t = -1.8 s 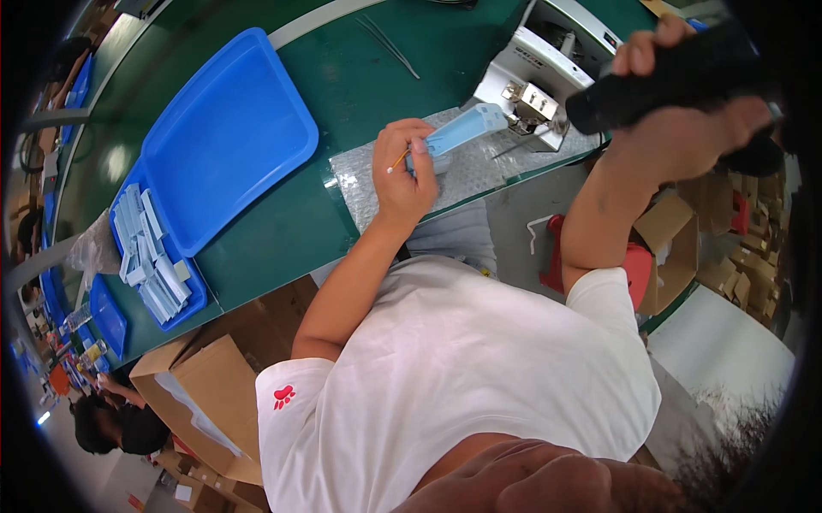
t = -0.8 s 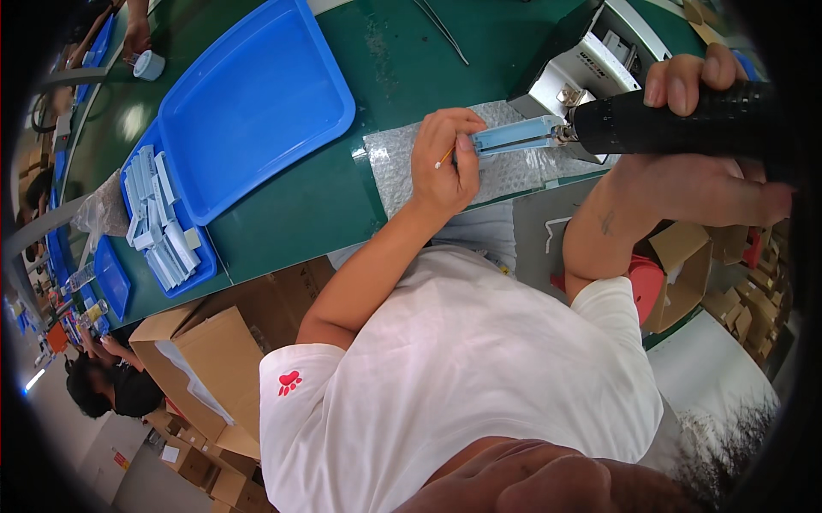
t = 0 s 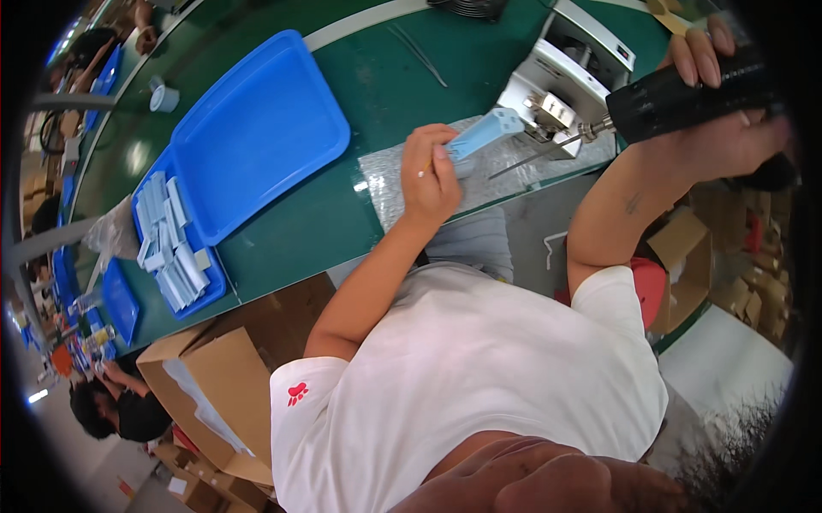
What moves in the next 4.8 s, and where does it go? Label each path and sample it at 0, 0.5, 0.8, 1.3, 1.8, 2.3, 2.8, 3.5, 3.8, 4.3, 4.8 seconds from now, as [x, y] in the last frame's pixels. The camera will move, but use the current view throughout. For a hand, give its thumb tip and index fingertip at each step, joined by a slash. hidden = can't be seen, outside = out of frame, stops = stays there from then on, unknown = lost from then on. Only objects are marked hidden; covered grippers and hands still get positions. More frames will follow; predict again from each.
black electric screwdriver: [691, 94] [668, 70] [669, 119] [682, 76] [668, 127] [633, 94] [633, 109] [635, 82] [635, 68] [643, 55] [655, 75]
light blue handheld fan housing: [475, 136] [481, 144] [485, 146] [477, 141] [484, 145] [492, 147] [495, 154] [405, 70] [253, 8] [242, 8] [242, 8]
light blue handheld fan housing: [163, 96] [163, 96] [163, 96] [163, 96] [163, 96] [163, 96] [163, 96] [163, 96] [163, 96] [185, 68] [175, 62]
left hand: [440, 146]/[452, 141] [445, 147]/[458, 141] [450, 149]/[461, 145] [442, 145]/[453, 141] [448, 149]/[459, 144] [451, 148]/[462, 145] [451, 151]/[462, 146] [363, 75]/[380, 82] [233, 9]/[237, 15] [190, 57]/[186, 68] [173, 71]/[182, 60]

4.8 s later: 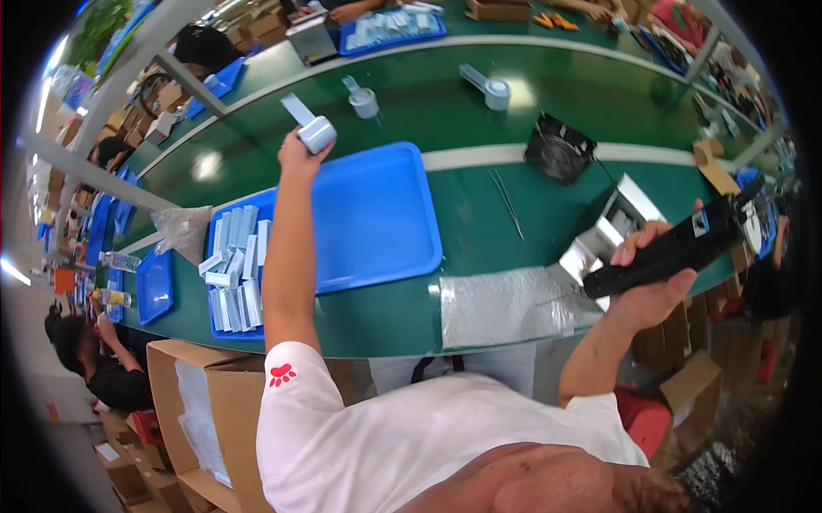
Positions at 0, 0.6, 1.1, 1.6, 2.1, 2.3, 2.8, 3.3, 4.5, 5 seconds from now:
black electric screwdriver: [668, 253] [670, 243] [673, 279] [638, 256] [636, 256] [633, 255] [635, 261] [637, 256] [684, 256] [641, 274]
light blue handheld fan housing: [310, 126] [504, 257] [527, 290] [528, 292] [525, 293] stops
left hand: [297, 127]/[306, 120] [477, 260]/[480, 261] [504, 294]/[504, 291] [502, 296]/[501, 290] [500, 295]/[500, 293] [500, 296]/[499, 294] [502, 299]/[499, 297] [500, 299]/[497, 297] [486, 285]/[497, 279] [493, 290]/[503, 286]
right hand: [699, 280]/[691, 202] [746, 237]/[733, 192] [757, 303]/[722, 225] [734, 287]/[678, 209] [731, 302]/[678, 203] [728, 295]/[675, 203] [725, 297]/[669, 218] [711, 314]/[644, 222] [743, 304]/[719, 216] [736, 332]/[679, 228]

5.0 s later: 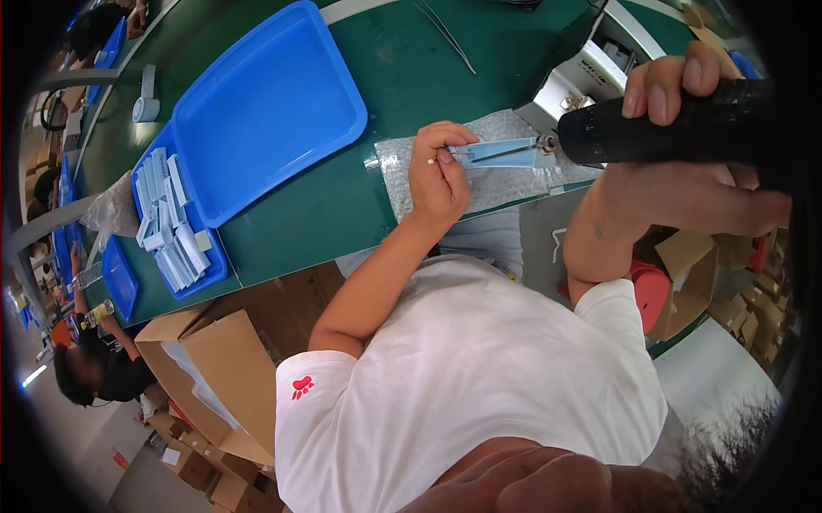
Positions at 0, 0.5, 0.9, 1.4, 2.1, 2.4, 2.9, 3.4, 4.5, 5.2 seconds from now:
black electric screwdriver: [668, 128] [661, 156] [659, 143] [722, 97] [676, 131] [667, 128] [652, 151] [760, 155] [747, 100] [771, 171]
light blue handheld fan housing: [491, 155] [494, 158] [487, 151] [475, 150] [500, 151] [502, 150] [503, 157] [487, 108] outside outside
light blue handheld fan housing: [146, 99] [146, 99] [146, 99] [146, 99] [146, 99] [146, 99] [146, 99] [146, 99] [161, 53] [437, 101]
left hand: [446, 148]/[459, 141] [444, 147]/[455, 139] [448, 145]/[453, 131] [458, 141]/[462, 131] [458, 141]/[470, 130] [457, 139]/[471, 134] [456, 141]/[469, 138] [420, 99]/[433, 104] [184, 52]/[174, 60] [415, 96]/[425, 88]
right hand: [787, 259]/[729, 77] [759, 302]/[724, 141] [764, 288]/[727, 108] unknown

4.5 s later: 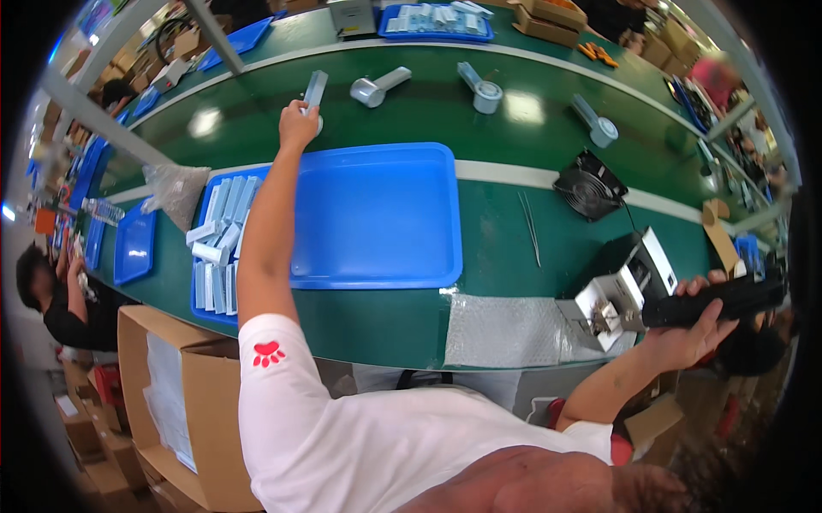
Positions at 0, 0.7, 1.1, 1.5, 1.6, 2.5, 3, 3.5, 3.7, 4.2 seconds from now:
black electric screwdriver: [713, 303] [722, 343] [718, 334] [712, 313] [710, 305] [657, 316] [646, 319] [668, 328] [697, 335] [694, 317]
light blue handheld fan housing: [312, 100] [529, 286] [531, 297] [526, 298] [534, 309] [543, 328] [543, 333] [535, 327] stops
left hand: [316, 109]/[303, 107] [499, 271]/[505, 266] [497, 295]/[507, 286] [492, 300]/[503, 289] [502, 310]/[510, 303] [511, 319]/[524, 316] [513, 322]/[525, 319] [508, 320]/[520, 315] stops
right hand: [718, 305]/[737, 282] [739, 375]/[717, 320] [749, 360]/[736, 297] [747, 330]/[751, 285] [738, 318]/[746, 284] [728, 369]/[704, 278] [716, 366]/[684, 284] [734, 340]/[689, 306] [753, 359]/[736, 306] [738, 346]/[712, 282]

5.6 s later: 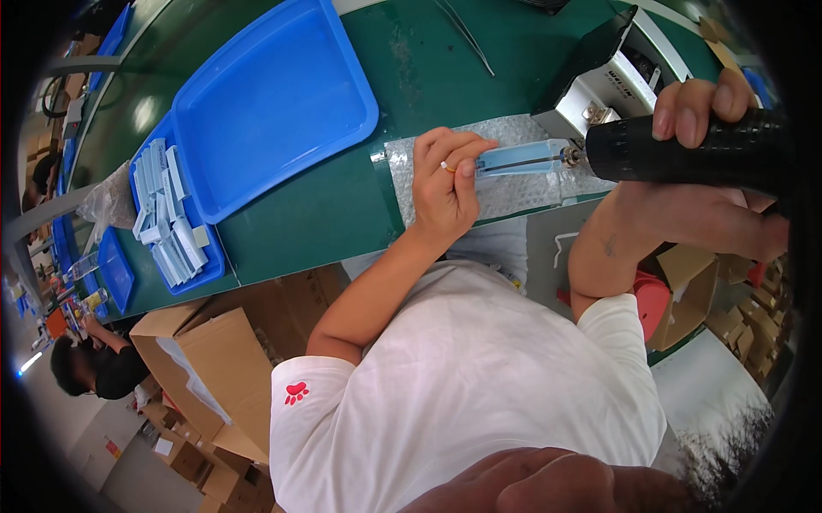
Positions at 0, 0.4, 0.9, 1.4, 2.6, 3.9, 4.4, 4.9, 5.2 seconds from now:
black electric screwdriver: [687, 150] [682, 155] [705, 162] [764, 145] [675, 155] [740, 169] [699, 40] [726, 66] [738, 59]
light blue handheld fan housing: [516, 160] [514, 161] [502, 160] [501, 151] [514, 162] [503, 132] outside [213, 9] [213, 9]
left hand: [467, 155]/[488, 145] [466, 154]/[487, 147] [465, 154]/[484, 145] [458, 153]/[475, 134] [471, 155]/[486, 144] [461, 125]/[467, 122] outside [279, 87]/[259, 72] [383, 203]/[378, 197]

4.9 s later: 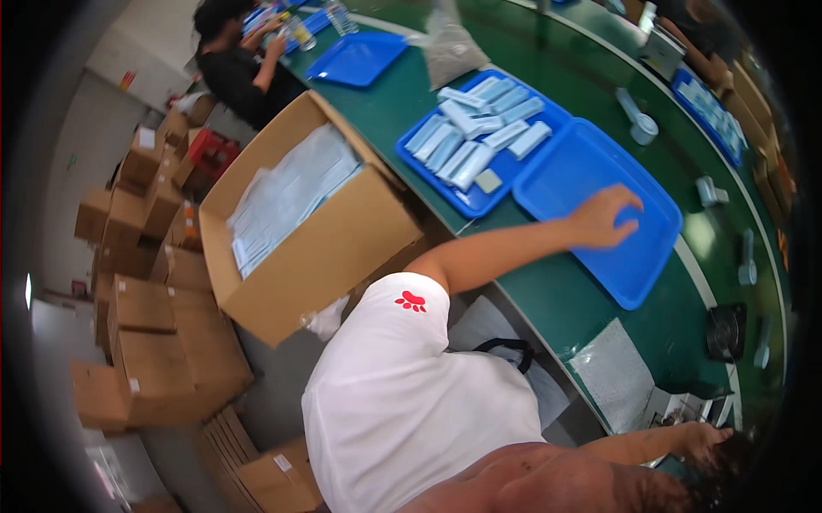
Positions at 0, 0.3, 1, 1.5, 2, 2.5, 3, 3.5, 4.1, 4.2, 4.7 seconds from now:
black electric screwdriver: [735, 446] [744, 445] [731, 459] [725, 471] [722, 468] hidden hidden hidden [721, 459] [721, 454] [700, 470]
light blue handheld fan housing: [637, 118] [637, 118] [637, 118] [664, 135] [673, 207] [674, 145] [674, 145] [674, 145] [674, 145] [674, 145] hidden
light blue handheld fan housing: hidden hidden [554, 60] [554, 60] [554, 60] [554, 60] [587, 57] [675, 340] [657, 376] [656, 374] [655, 383]
left hand: [630, 228]/[635, 209] [581, 333]/[585, 329] [641, 138]/[617, 109] [645, 163]/[659, 138] [647, 222]/[667, 205] [659, 147]/[655, 103] [593, 77]/[577, 61] [672, 311]/[671, 308] [636, 348]/[637, 351] [635, 347]/[636, 351] [635, 359]/[638, 364]

